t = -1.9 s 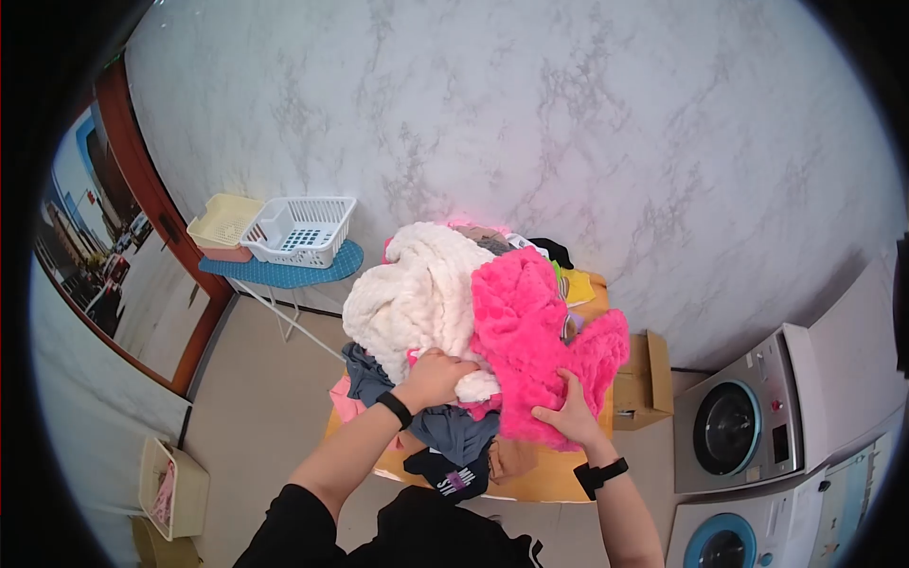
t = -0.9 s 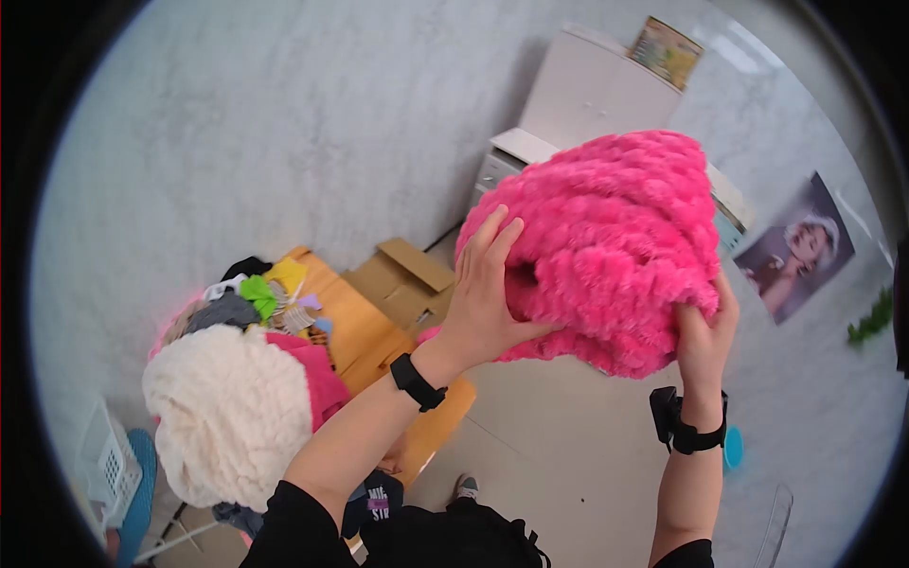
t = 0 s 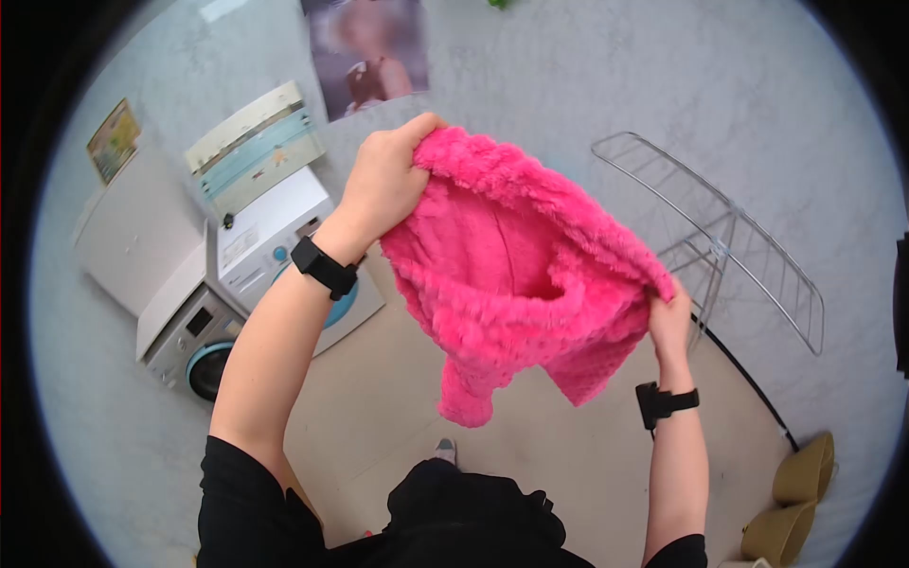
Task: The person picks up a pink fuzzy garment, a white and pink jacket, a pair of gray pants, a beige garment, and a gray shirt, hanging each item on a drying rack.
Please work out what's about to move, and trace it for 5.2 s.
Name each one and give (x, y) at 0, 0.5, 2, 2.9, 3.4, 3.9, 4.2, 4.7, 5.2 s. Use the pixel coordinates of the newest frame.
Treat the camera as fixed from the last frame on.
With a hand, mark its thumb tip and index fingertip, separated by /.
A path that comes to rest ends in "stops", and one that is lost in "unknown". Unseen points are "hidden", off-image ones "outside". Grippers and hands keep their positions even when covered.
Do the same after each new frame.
pink fuzzy pants: (511, 277) (608, 209) (806, 401) (836, 516) (800, 552) (819, 537) (850, 492) hidden hidden
pink plastic hanger: hidden hidden hidden hidden outside outside (813, 555) hidden (855, 477)
left hand: (425, 155)/(444, 133) (561, 138)/(573, 143) (820, 352)/(815, 360) (841, 505)/(840, 507) (825, 540)/(819, 540) (835, 523)/(830, 521) (854, 481)/(853, 480) unknown
right hand: (650, 289)/(648, 276) (672, 219)/(689, 193) (815, 446)/(816, 438) outside outside outside (812, 559)/(808, 562) unknown

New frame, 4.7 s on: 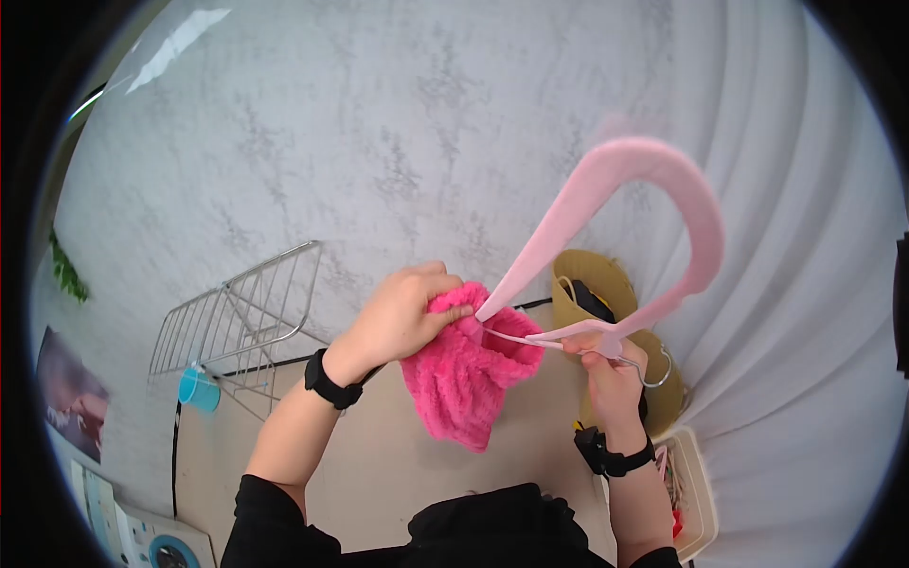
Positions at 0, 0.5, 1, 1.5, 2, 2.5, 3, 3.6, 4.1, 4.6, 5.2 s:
pink fuzzy pants: (462, 369) (422, 375) (452, 418) (423, 399) (363, 369) (338, 266) (302, 234) (341, 246) (359, 235) (367, 255) (371, 296)
pink plastic hanger: (618, 270) (452, 352) (459, 353) (413, 304) (349, 306) (334, 222) (315, 208) (342, 222) (349, 224) (341, 248) (356, 278)
left hand: (464, 308)/(463, 298) (349, 275)/(356, 271) (389, 347)/(386, 336) (369, 327)/(370, 337) (274, 279)/(268, 257) (279, 241)/(266, 227) (396, 277)/(361, 265) (361, 263)/(344, 270) (385, 251)/(371, 253) (368, 283)/(362, 284) (400, 274)/(391, 279)
right hand: (580, 354)/(572, 341) (520, 373)/(517, 372) (475, 362)/(483, 355) (505, 310)/(492, 285) (423, 300)/(407, 287) (387, 211)/(375, 200) (336, 203)/(332, 198) (345, 194)/(341, 196) (359, 183)/(354, 186) (358, 218)/(354, 219) (378, 262)/(373, 261)

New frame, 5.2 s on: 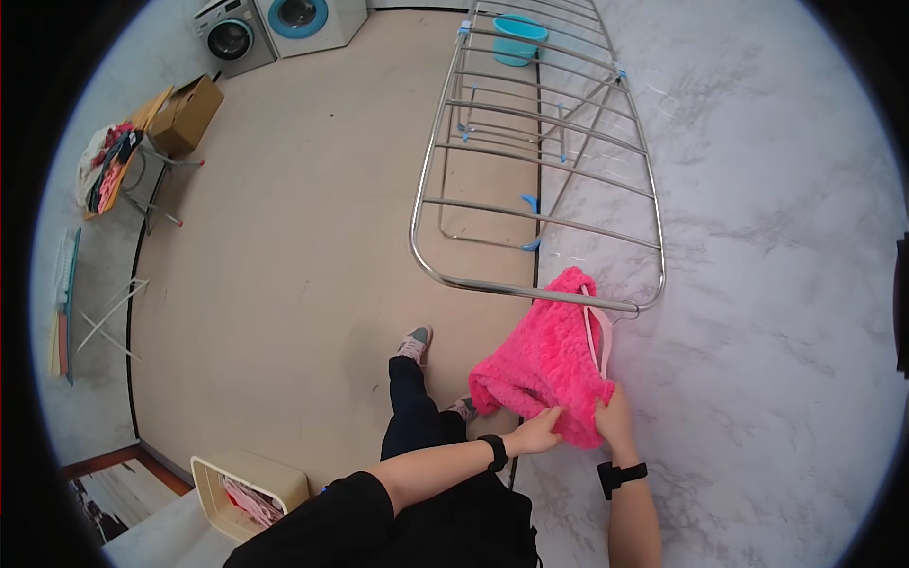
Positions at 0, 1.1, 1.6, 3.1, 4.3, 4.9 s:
pink fuzzy pants: (547, 366) (590, 359) (442, 254) (262, 171) (190, 127) (197, 81)
pink plastic hanger: (599, 334) (721, 351) (607, 154) (534, 218) (581, 239) (581, 239)
left hand: (560, 433)/(565, 407) (471, 340)/(484, 329) (236, 257)/(322, 216) (257, 138)/(253, 152) (187, 82)/(185, 89) (181, 45)/(181, 47)
right hand: (598, 399)/(606, 387) (752, 437)/(761, 417) (750, 318)/(753, 285) (628, 243)/(619, 256) (578, 331)/(594, 323) (222, 88)/(232, 69)

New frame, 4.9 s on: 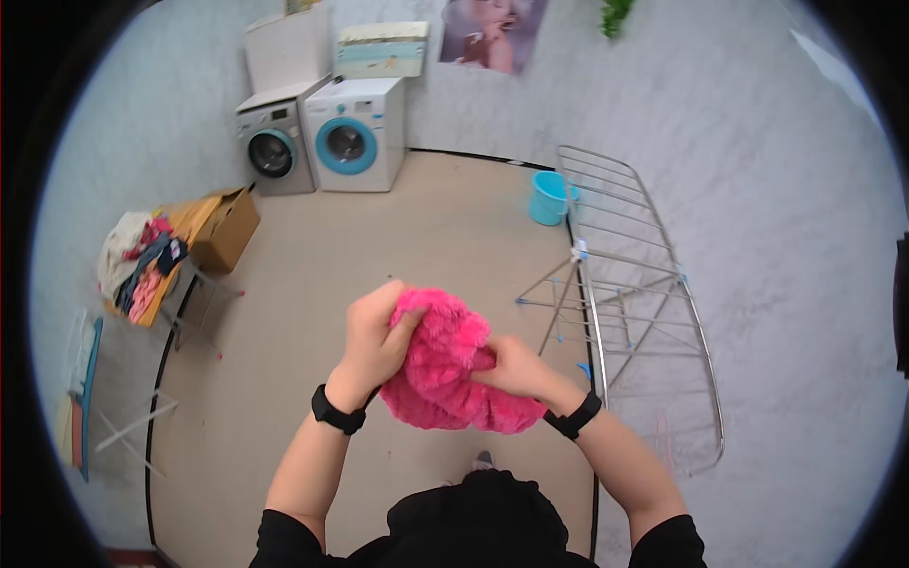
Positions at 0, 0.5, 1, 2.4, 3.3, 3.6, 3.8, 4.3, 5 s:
pink fuzzy pants: (447, 366) (426, 224) (440, 81) (623, 199) (635, 197) (633, 203) (639, 188) (632, 217) (627, 203)
left hand: (421, 305)/(416, 306) (369, 259)/(353, 252) (389, 262)/(415, 286) (591, 146)/(591, 133) (624, 160)/(628, 154) (613, 161)/(621, 161) (611, 150)/(620, 148) (589, 152)/(593, 159) (596, 145)/(598, 149)
right hand: (470, 376)/(463, 343) (420, 166)/(415, 172) (486, 15)/(478, 12) (695, 337)/(715, 350) (648, 218)/(661, 219) (634, 221)/(638, 223) (629, 213)/(636, 213) (635, 312)/(629, 322) (641, 315)/(640, 325)

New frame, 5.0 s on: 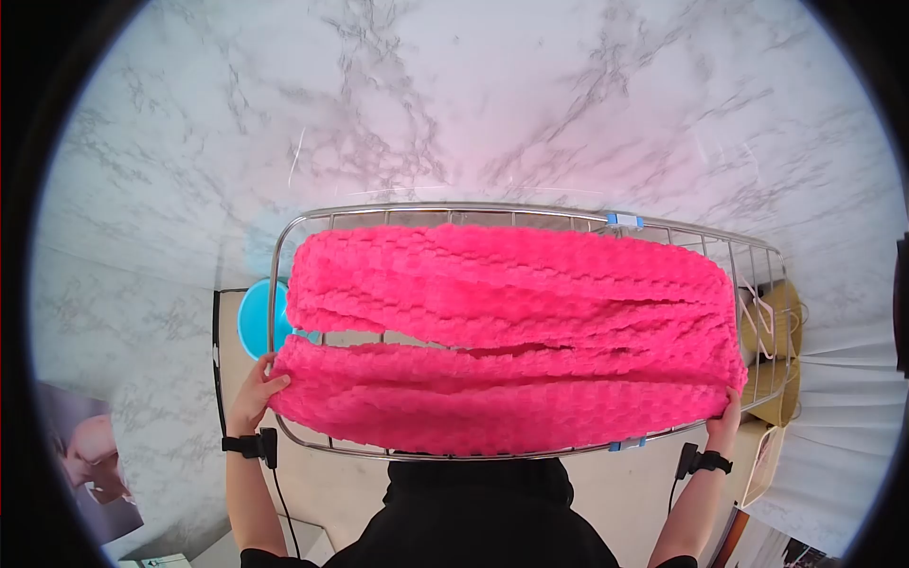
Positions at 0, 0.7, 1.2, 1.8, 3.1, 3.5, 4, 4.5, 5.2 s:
pink fuzzy pants: (511, 341) (500, 342) (529, 290) (539, 288) (550, 279) (557, 280) stops
left hand: (287, 373)/(285, 354) (229, 346)/(251, 334) (307, 263)/(308, 264) (316, 257)/(302, 238) (338, 291)/(317, 266) (368, 272)/(360, 238) (583, 510)/(615, 492) (587, 551)/(593, 546) outside
right hand: (726, 386)/(722, 378) (752, 357)/(744, 345) (709, 303)/(715, 293) (731, 318)/(723, 322) (692, 313)/(712, 297) (655, 389)/(680, 372) (596, 563)/(613, 566) outside outside

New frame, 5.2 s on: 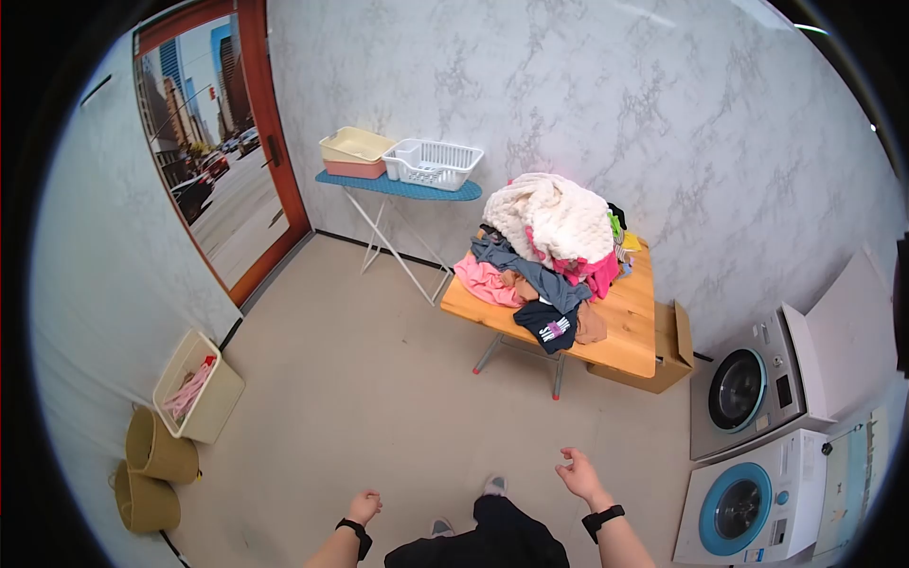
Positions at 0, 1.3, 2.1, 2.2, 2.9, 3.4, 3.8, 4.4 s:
white and pink jacket: (554, 224) (654, 179) (623, 487) (620, 519) outside hidden hidden hidden
left hand: (376, 497)/(378, 496) (552, 211)/(559, 185) (709, 476)/(722, 487) (708, 516)/(718, 531) unknown
right hand: (558, 467)/(562, 452) (715, 101)/(713, 104) (635, 557)/outside outside unknown

